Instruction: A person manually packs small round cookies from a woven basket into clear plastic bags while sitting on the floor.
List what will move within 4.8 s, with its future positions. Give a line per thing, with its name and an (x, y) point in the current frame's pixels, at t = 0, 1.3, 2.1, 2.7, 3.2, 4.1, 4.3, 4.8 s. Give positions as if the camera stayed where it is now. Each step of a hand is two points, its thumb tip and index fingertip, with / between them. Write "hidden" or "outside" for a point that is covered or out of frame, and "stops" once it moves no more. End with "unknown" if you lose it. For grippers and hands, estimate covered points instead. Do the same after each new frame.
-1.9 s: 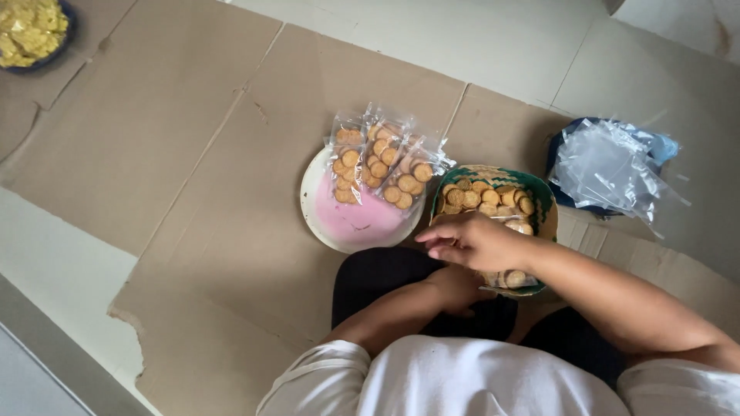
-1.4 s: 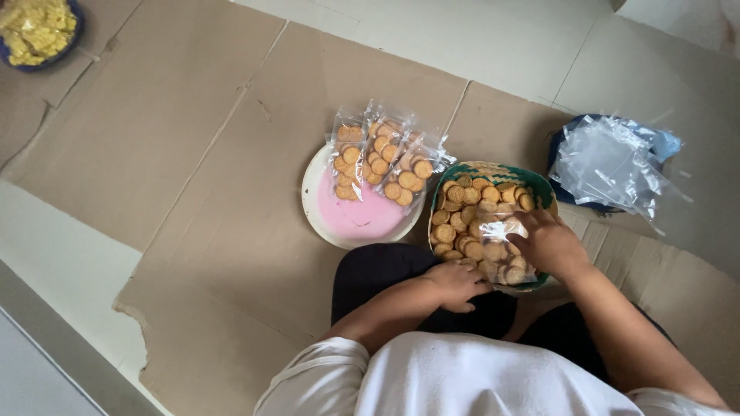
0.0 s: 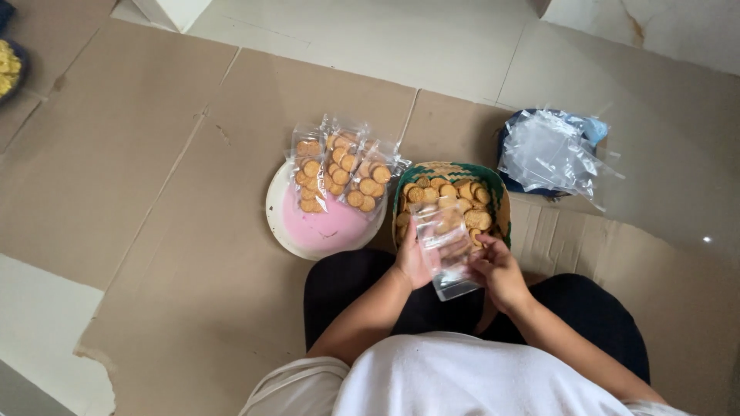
clear plastic bag: (445, 248) (440, 261) (432, 271) stops
left hand: (407, 217)/(439, 213) (411, 220)/(440, 216) (426, 219)/(456, 229) (428, 222)/(460, 233) (434, 226)/(459, 238) (424, 223)/(454, 230) stops
right hand: (474, 258)/(478, 237) (453, 273)/(447, 258) (440, 252)/(451, 221) (456, 236)/(458, 216) (452, 248)/(456, 229) stops

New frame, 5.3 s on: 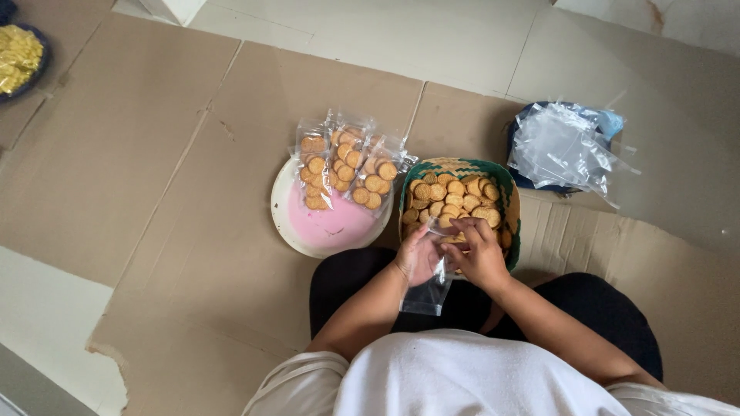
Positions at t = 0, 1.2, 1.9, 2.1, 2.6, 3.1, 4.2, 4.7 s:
clear plastic bag: (430, 267) (433, 274) (465, 259) (481, 234) (471, 240) (470, 268) (433, 244) (436, 249)
left hand: (426, 219)/(458, 225) (436, 234)/(458, 244) (453, 277)/(470, 261) (452, 265)/(462, 249) (444, 223)/(465, 208) (442, 224)/(483, 245) (399, 212)/(446, 222) (412, 217)/(451, 228)
right hand: (442, 246)/(450, 220) (452, 265)/(463, 261) (486, 255)/(493, 266) (504, 224)/(511, 242) (492, 229)/(499, 245) (476, 241)/(488, 257) (491, 250)/(488, 244) (495, 228)/(499, 223)

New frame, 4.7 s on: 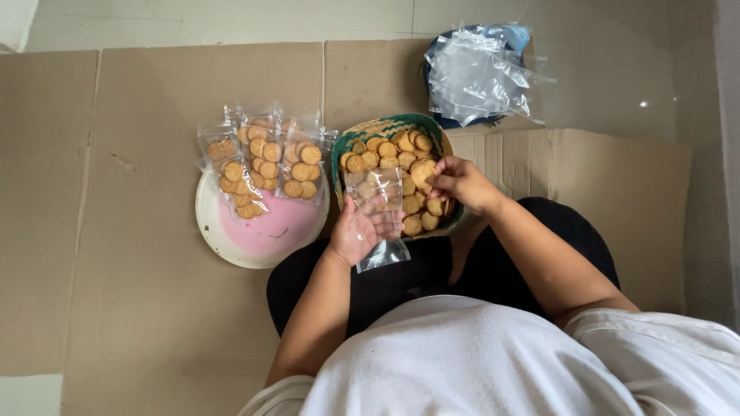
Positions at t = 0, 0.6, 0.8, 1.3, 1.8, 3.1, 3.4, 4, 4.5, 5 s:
clear plastic bag: (377, 220) (384, 226) (386, 225) (388, 235) (380, 216) (387, 228) (386, 230) (382, 225) (389, 187) (388, 190)
round cookie: (423, 173) (424, 154) (405, 176) (385, 253) (380, 250) (378, 262) (378, 263) (370, 255) (357, 192) (352, 187)
round cookie: hidden hidden hidden hidden hidden (401, 185) (408, 178) (387, 232) (382, 191) (377, 195)
left hand: (343, 194)/(387, 192) (356, 198)/(398, 203) (363, 199)/(402, 205) (383, 203)/(410, 210) (354, 189)/(390, 191) (372, 200)/(407, 209) (372, 201)/(406, 211) (330, 185)/(388, 192) (370, 203)/(366, 196) (362, 192)/(358, 193)
right hand: (431, 181)/(434, 174) (430, 160)/(436, 147) (411, 181)/(412, 164) (417, 226)/(413, 219) (435, 202)/(446, 197) (414, 188)/(412, 185) (419, 181)/(418, 173) (408, 206)/(409, 195) (419, 195)/(413, 179) (411, 185)/(401, 194)

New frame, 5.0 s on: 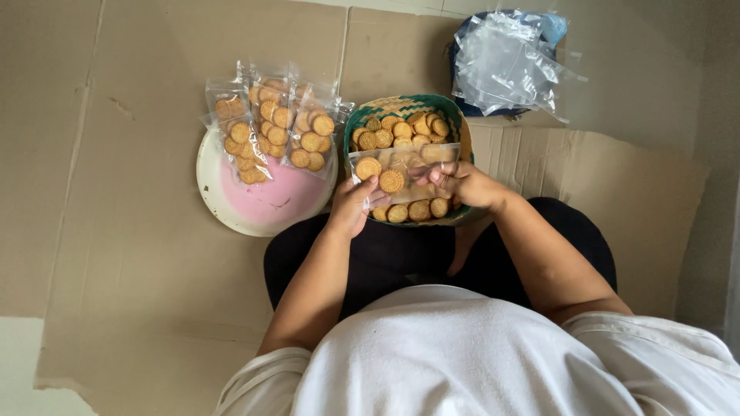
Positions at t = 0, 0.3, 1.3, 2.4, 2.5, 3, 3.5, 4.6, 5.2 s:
clear plastic bag: (405, 177) (404, 182) (402, 183) (400, 187) (402, 182) (401, 179) (395, 180) (393, 188) (388, 185)
round cookie: (368, 169) (372, 173) (369, 173) (365, 173) (366, 171) (366, 166) (358, 168) (355, 173) (350, 172)
round cookie: (392, 180) (396, 190) (385, 193) (379, 196) (385, 190) (382, 186) (376, 187) (377, 194) (371, 187)
left hand: (376, 176)/(371, 176) (381, 175)/(376, 179) (383, 181)/(376, 174) (363, 174)/(377, 169) (366, 178)/(377, 176) (362, 172)/(368, 176) (373, 181)/(368, 172) (355, 176)/(353, 175) (354, 173)/(349, 174)
right hand: (430, 174)/(418, 182) (423, 192)/(410, 181) (415, 196)/(408, 190) (414, 205)/(398, 196) (423, 189)/(410, 180) (419, 186)/(411, 185) (410, 199)/(406, 198) (414, 216)/(411, 210) (403, 201)/(391, 194)

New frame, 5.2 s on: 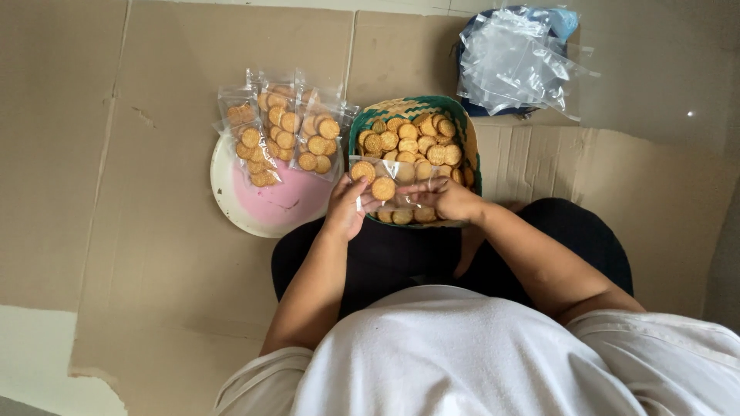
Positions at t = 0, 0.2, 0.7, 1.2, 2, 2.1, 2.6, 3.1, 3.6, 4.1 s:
clear plastic bag: (399, 186) (399, 188) (399, 190) (399, 191) (400, 184) (399, 181) (398, 169) (387, 155) stops
round cookie: (383, 188) (384, 191) (383, 193) (381, 200) (374, 196) (375, 194) (376, 186) (365, 184) stops
left hand: (366, 175)/(361, 175) (366, 176)/(361, 175) (368, 178)/(363, 174) (383, 191)/(370, 175) (377, 181)/(379, 171) (374, 179)/(374, 169) (369, 174)/(369, 161) (354, 168)/(360, 163) stops
right hand: (413, 201)/(401, 195) (410, 203)/(398, 201) (409, 208)/(401, 207) (407, 208)/(394, 195) (424, 196)/(413, 194) (427, 187)/(416, 186) (443, 159)/(433, 153) (449, 160)/(446, 146) (425, 188)/(431, 177) (477, 134)/(481, 114)

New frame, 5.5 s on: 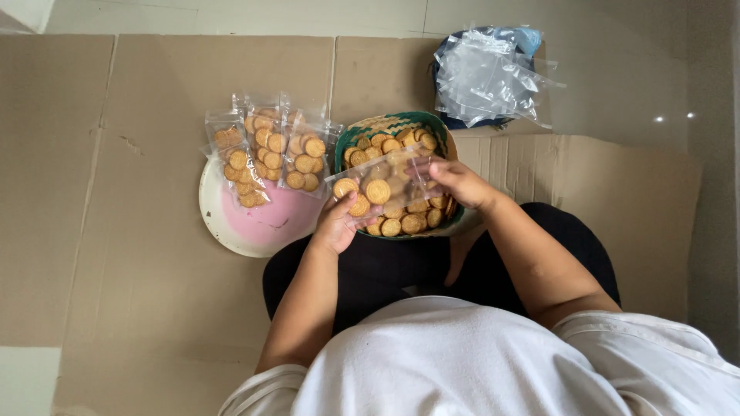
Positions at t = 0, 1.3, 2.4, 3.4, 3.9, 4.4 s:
clear plastic bag: (380, 183) (383, 190) (385, 188) (361, 163) (362, 164) (376, 173)
round cookie: (345, 188) (351, 191) (353, 194) (325, 188) (327, 188) (338, 189)
round cookie: (358, 205) (359, 206) (362, 208) (341, 201) (342, 200) (351, 202)
round cookie: (377, 191) (382, 193) (378, 190) (343, 173) (346, 174) (361, 179)
left hand: (353, 191)/(356, 184) (377, 209)/(367, 192) (379, 208)/(371, 200) (349, 188)/(345, 189) (351, 192)/(349, 190) (363, 199)/(361, 196)
right hand: (429, 162)/(410, 169) (386, 205)/(392, 196) (393, 202)/(392, 194) (420, 210)/(420, 205) (413, 203)/(414, 197) (446, 143)/(450, 134)

